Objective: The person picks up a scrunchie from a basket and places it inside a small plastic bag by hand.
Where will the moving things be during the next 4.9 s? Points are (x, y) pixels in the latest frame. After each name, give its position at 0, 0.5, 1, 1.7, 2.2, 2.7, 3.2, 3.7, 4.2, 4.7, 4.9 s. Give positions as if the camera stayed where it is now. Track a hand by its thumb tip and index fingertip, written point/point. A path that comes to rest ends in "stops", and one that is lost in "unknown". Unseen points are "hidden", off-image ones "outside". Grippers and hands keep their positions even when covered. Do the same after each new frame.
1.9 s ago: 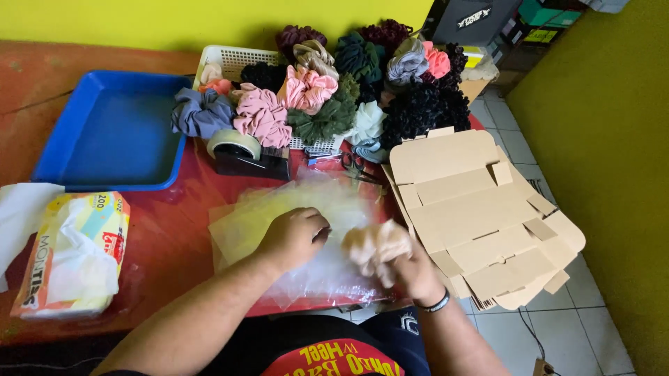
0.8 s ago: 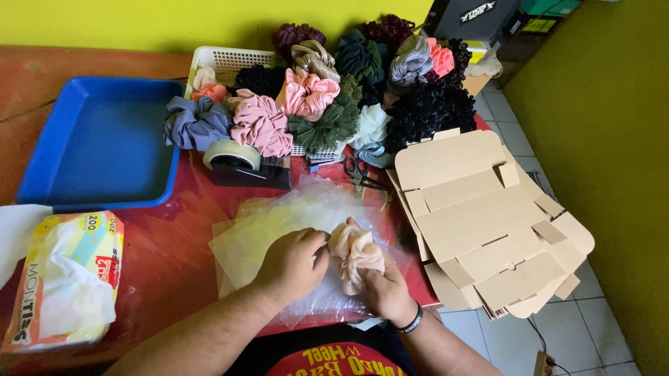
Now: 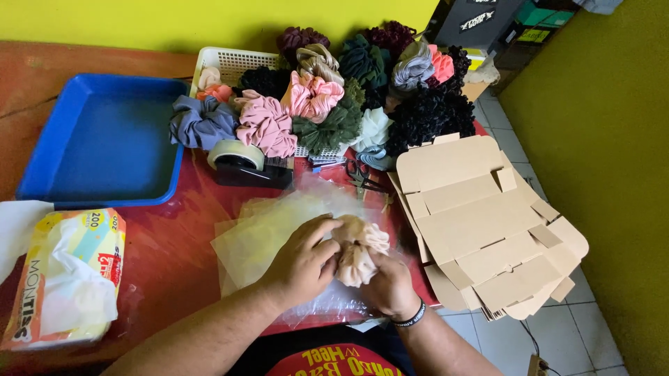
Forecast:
beige scrunchie: (359, 251) (358, 254) (356, 243) (348, 248) (352, 247) (348, 239) (339, 238) (337, 242) (335, 252) (336, 255) (340, 263)
small clear plastic bag: (354, 265) (356, 265) (353, 261) (351, 270) (350, 261) (348, 253) (341, 248) (338, 250) (336, 256) (336, 257) (339, 263)
left hand: (335, 256)/(336, 249) (341, 265)/(338, 259) (345, 281)/(356, 254) (339, 282)/(356, 241) (345, 270)/(351, 226) (336, 254)/(345, 232) (332, 254)/(340, 235) (334, 251)/(336, 232) (331, 252)/(337, 232) (321, 276)/(330, 210) (326, 272)/(346, 231)
right hand: (373, 249)/(355, 245) (366, 269)/(360, 257) (370, 259)/(353, 243) (353, 260)/(346, 234) (372, 251)/(352, 221) (357, 263)/(369, 252) (350, 272)/(361, 247) (345, 272)/(351, 265) (342, 272)/(334, 249) (358, 264)/(358, 269) (351, 262)/(356, 265)

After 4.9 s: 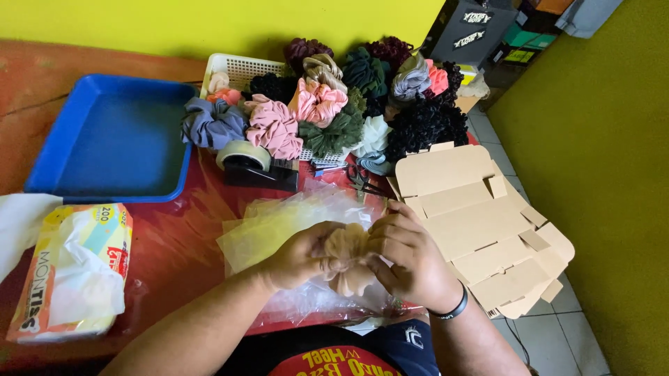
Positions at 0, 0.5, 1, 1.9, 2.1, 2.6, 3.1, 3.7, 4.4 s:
beige scrunchie: (349, 258) (341, 267) (336, 269) (324, 239) (318, 231) (330, 227) (348, 200) (348, 191) (339, 238)
small clear plastic bag: (348, 258) (341, 264) (337, 263) (328, 227) (324, 220) (334, 212) (354, 192) (355, 187) (343, 224)
left hand: (336, 267)/(352, 230) (345, 254)/(347, 236) (340, 253)/(338, 221) (319, 216)/(320, 211) (310, 208)/(311, 204) (330, 223)/(325, 198) (330, 229)/(329, 220) (328, 230)/(325, 234) (329, 225)/(329, 223)
right hand: (361, 255)/(367, 258) (354, 266)/(351, 262) (349, 253)/(352, 250) (359, 221)/(359, 204) (363, 208)/(362, 210) (352, 211)/(353, 214) (383, 194)/(382, 200) (396, 192)/(398, 202) (373, 206)/(378, 202)

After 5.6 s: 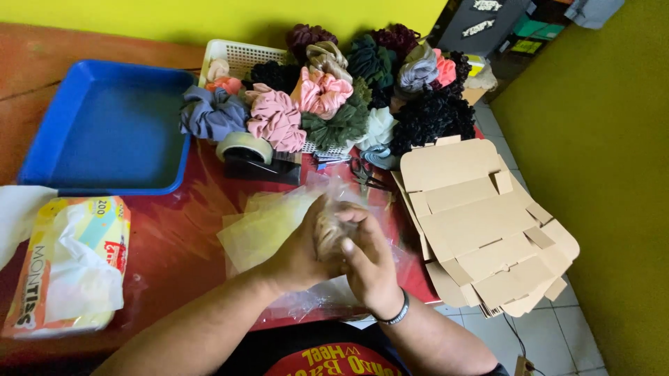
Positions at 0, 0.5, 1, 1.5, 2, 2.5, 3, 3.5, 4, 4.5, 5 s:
beige scrunchie: (330, 234) (329, 253) (333, 245) (325, 233) (324, 232) (330, 235) (327, 244) (334, 240) (333, 243) (327, 242) (337, 239)
small clear plastic bag: (334, 220) (330, 237) (334, 233) (329, 221) (328, 220) (328, 224) (326, 232) (331, 228) (330, 233) (327, 232) (334, 233)
left hand: (358, 264)/(339, 186) (307, 252)/(334, 228) (330, 224)/(329, 213) (315, 198)/(322, 200) (307, 194)/(314, 195) (302, 189)/(310, 190) (299, 191)/(306, 190) (300, 192)/(299, 176) (296, 192)/(296, 188) (296, 190)/(297, 186) (302, 201)/(305, 195)
right hand: (351, 233)/(349, 215) (361, 210)/(356, 199) (356, 206)/(362, 207) (361, 195)/(360, 198) (340, 209)/(342, 202) (345, 198)/(343, 202) (351, 199)/(349, 201) (361, 194)/(358, 200) (354, 199)/(354, 201) (354, 199)/(350, 199) (356, 198)/(355, 195)

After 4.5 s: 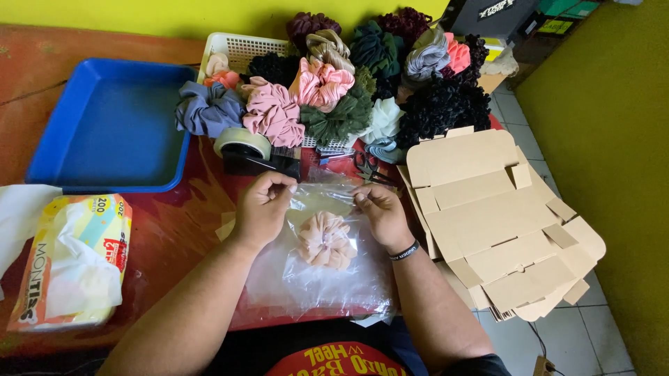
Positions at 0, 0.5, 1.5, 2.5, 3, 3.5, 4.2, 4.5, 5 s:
small clear plastic bag: (326, 230) (333, 231) (327, 233) (324, 247) (326, 248) (332, 244) (335, 238) stops
left hand: (293, 187)/(294, 183) (299, 197)/(302, 191) (301, 197)/(299, 186) (307, 213)/(312, 209) (301, 214)/(308, 210) (298, 214)/(304, 212) (300, 214)/(303, 206) (294, 207)/(298, 202) (292, 210)/(297, 210)
right hand: (356, 195)/(351, 195) (357, 194)/(356, 191) (356, 198)/(359, 188) (344, 212)/(340, 201) (351, 213)/(346, 206) (354, 207)/(354, 206) (360, 201)/(362, 198) (359, 205)/(360, 198) (364, 205)/(361, 204)

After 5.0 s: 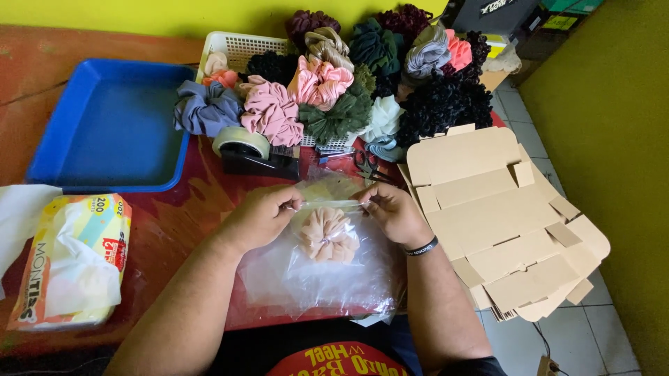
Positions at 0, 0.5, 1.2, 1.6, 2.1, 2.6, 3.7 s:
beige scrunchie: (328, 235) (322, 242) (323, 248) (326, 249) (316, 258) (315, 257) (309, 259)
small clear plastic bag: (329, 237) (323, 244) (320, 250) (325, 251) (316, 260) (315, 259) (310, 256)
left hand: (290, 209)/(296, 209) (291, 211)/(298, 214) (296, 217)/(305, 217) (315, 222)/(322, 208) (312, 224)/(311, 224) (301, 230)/(306, 227) (300, 222)/(300, 225)
right hand: (363, 204)/(360, 203) (363, 208)/(363, 212) (340, 218)/(337, 211) (339, 217)/(338, 212) (329, 230)/(328, 219) (332, 230)/(332, 221) (267, 145)/(258, 143)

